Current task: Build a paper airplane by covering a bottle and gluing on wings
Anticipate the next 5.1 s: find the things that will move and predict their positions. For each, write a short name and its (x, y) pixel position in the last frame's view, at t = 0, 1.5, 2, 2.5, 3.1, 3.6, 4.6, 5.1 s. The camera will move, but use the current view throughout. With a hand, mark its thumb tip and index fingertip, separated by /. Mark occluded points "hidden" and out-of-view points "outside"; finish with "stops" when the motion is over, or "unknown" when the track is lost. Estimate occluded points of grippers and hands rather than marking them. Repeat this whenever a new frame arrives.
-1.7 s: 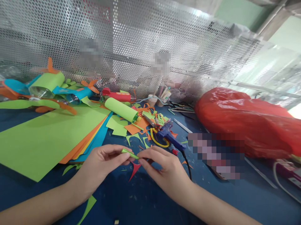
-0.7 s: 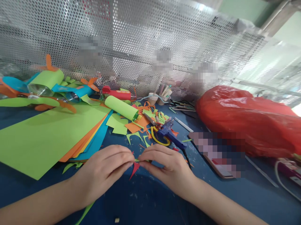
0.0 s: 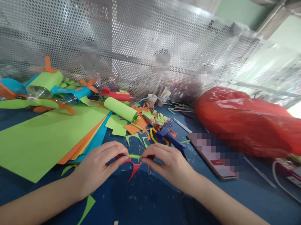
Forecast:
thin rolled green paper tube: (135, 156) (136, 159) (136, 160) (138, 151) (139, 147) (132, 160) (140, 146) (139, 148)
green paper wing with rounded end: (117, 127) (117, 127) (117, 127) (117, 127) (121, 128) (134, 172) (120, 141) (117, 138)
blue hot glue gun: (167, 135) (171, 125) (170, 127) (174, 131) stops
left hand: (126, 155)/(126, 158) (126, 157)/(127, 162) (126, 159)/(129, 163) (114, 131)/(114, 127) (117, 127)/(118, 131) (130, 151)/(137, 159) (115, 154)/(122, 149) (143, 129)/(144, 122)
right hand: (143, 159)/(142, 159) (170, 130)/(173, 129) (164, 129)/(165, 127) (141, 154)/(139, 154) (145, 149)/(144, 150) (142, 161)/(137, 161) (147, 146)/(145, 147) (147, 149)/(145, 145)

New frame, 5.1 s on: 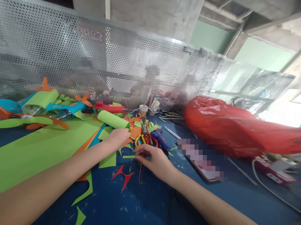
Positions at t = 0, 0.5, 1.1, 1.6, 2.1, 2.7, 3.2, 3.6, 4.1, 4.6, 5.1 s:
thin rolled green paper tube: (130, 157) (127, 165) (124, 174) (124, 173) (124, 163) (122, 154) (114, 139) (113, 141) (116, 141) (117, 141) (116, 144)
scissors with yellow and red handles: (145, 134) (145, 134) (145, 134) (145, 134) (143, 136) (143, 137) (140, 145) (135, 157) (133, 159) stops
narrow green paper strip: hidden (125, 163) (123, 171) (122, 171) (123, 160) (121, 152) (114, 137) (113, 138) (116, 138) (116, 139) (115, 140)
left hand: (134, 138)/(136, 132) (127, 160)/(127, 164) (129, 168)/(129, 173) (127, 171)/(129, 178) (126, 162)/(123, 172) (123, 156)/(124, 162) (116, 139)/(118, 143) (116, 139)/(117, 146) (117, 142)/(118, 149) (118, 144)/(118, 153) (118, 144)/(117, 153)
right hand: (138, 157)/(135, 154) (132, 160)/(137, 153) (128, 164)/(131, 158) (129, 160)/(130, 159) (143, 146)/(142, 141) (147, 146)/(148, 139) unknown

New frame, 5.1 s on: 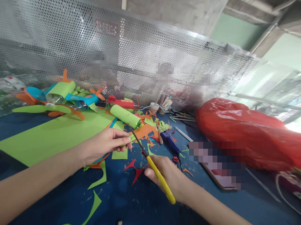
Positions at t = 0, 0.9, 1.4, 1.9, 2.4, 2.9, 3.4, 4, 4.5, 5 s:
thin rolled green paper tube: (132, 139) (138, 156) (136, 161) (136, 160) (129, 167) (136, 158) (128, 172) (128, 173) (127, 173) hidden
green paper wing with rounded end: (120, 154) (120, 154) (120, 154) (123, 148) (123, 158) (119, 160) (124, 160) stops
blue hot glue gun: (170, 142) (170, 142) (170, 142) (170, 142) (170, 142) (170, 142) (170, 142) (170, 142) (168, 136) (178, 129)
scissors with yellow and red handles: (148, 157) (152, 143) stops
narrow green paper strip: (131, 136) (136, 154) hidden hidden hidden hidden hidden hidden hidden hidden
left hand: (134, 140)/(132, 149) (139, 159)/(138, 154) (136, 141)/(135, 142) (119, 159)/(120, 156) (117, 173)/(119, 173) (116, 174)/(116, 175) (121, 176)/(124, 163) (121, 174)/(123, 178) (122, 173)/(126, 172) (118, 162)/(120, 164)
right hand: (144, 169)/(154, 173) (141, 159)/(139, 153) (144, 160)/(141, 161) (144, 161)/(139, 161) (136, 167)/(133, 168) (143, 158)/(139, 160) (137, 167)/(135, 169) (153, 149)/(153, 148) (164, 141)/(172, 141) (170, 134)/(174, 136)

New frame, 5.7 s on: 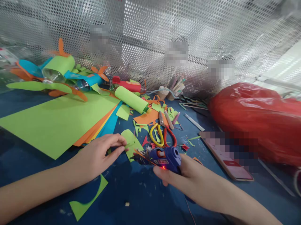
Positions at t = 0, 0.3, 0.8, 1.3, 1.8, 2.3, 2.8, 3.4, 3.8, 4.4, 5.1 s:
blue hot glue gun: (162, 159) (164, 157) (165, 158) (168, 157) (172, 154) (192, 125) (174, 128) (177, 132) stops
left hand: (124, 147)/(126, 146) (126, 150)/(127, 150) (125, 150)/(127, 151) (126, 150)/(127, 151) (127, 149)/(127, 150) (126, 150)/(127, 150) (126, 147)/(127, 147) (128, 155)/(131, 157) (127, 152)/(126, 161) (128, 154)/(126, 160) (131, 161)/(131, 161)
right hand: (155, 167)/(164, 183) (156, 165)/(167, 180) (156, 167)/(160, 176) (158, 165)/(156, 167) (164, 160)/(167, 171) (178, 131)/(184, 141) (174, 134)/(180, 132) (140, 157)/(137, 157) (138, 154)/(137, 155) (137, 156)/(136, 158) (140, 157)/(138, 158)

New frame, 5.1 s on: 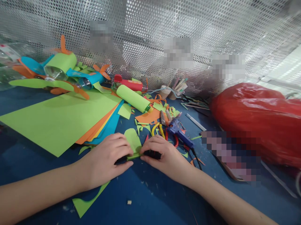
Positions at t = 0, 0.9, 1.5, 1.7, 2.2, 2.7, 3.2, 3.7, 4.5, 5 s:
green paper wing with rounded end: (133, 142) (136, 143) (136, 143) (136, 142) (137, 143) (142, 146) (138, 151) (147, 142) (141, 173) (144, 154)
blue hot glue gun: (178, 132) (178, 132) (178, 132) (178, 132) (178, 132) (178, 132) (178, 132) (178, 132) (178, 132) (179, 123)
left hand: (133, 160)/(133, 160) (132, 153)/(133, 157) (135, 160)/(135, 160) (134, 156)/(134, 159) (132, 151)/(134, 155) (133, 153)/(133, 143) (134, 154)/(135, 153) (139, 156)/(139, 159) (132, 150)/(134, 148) (130, 142)/(134, 136)
right hand: (142, 156)/(141, 157) (143, 155)/(139, 159) (140, 157)/(138, 159) (139, 156)/(138, 158) (140, 158)/(138, 152) (151, 155)/(148, 153) (147, 160)/(146, 160) (140, 173)/(139, 164) (160, 140)/(159, 135) (178, 130)/(180, 129)

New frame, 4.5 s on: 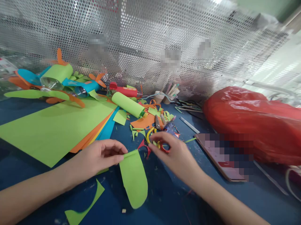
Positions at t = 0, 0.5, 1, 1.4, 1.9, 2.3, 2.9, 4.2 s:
green paper wing with rounded end: (134, 179) (137, 159) (131, 150) (133, 154) (132, 151) (134, 147) (133, 156) (137, 160)
blue hot glue gun: (171, 130) (171, 127) (158, 156) (154, 153) (152, 158) (150, 163) (155, 157) (170, 134)
left hand: (125, 156)/(128, 153) (124, 148)/(128, 142) (122, 147)/(123, 142) (123, 149)/(124, 142) (124, 149)/(125, 142) (123, 149)/(125, 142) (124, 151)/(127, 144) (125, 153)/(130, 146)
right hand: (153, 144)/(152, 140) (171, 134)/(173, 133) (150, 164)/(151, 166) (147, 161)/(143, 159) (145, 168)/(144, 170) (144, 173)/(143, 175) (148, 166)/(148, 171) (164, 140)/(168, 142)

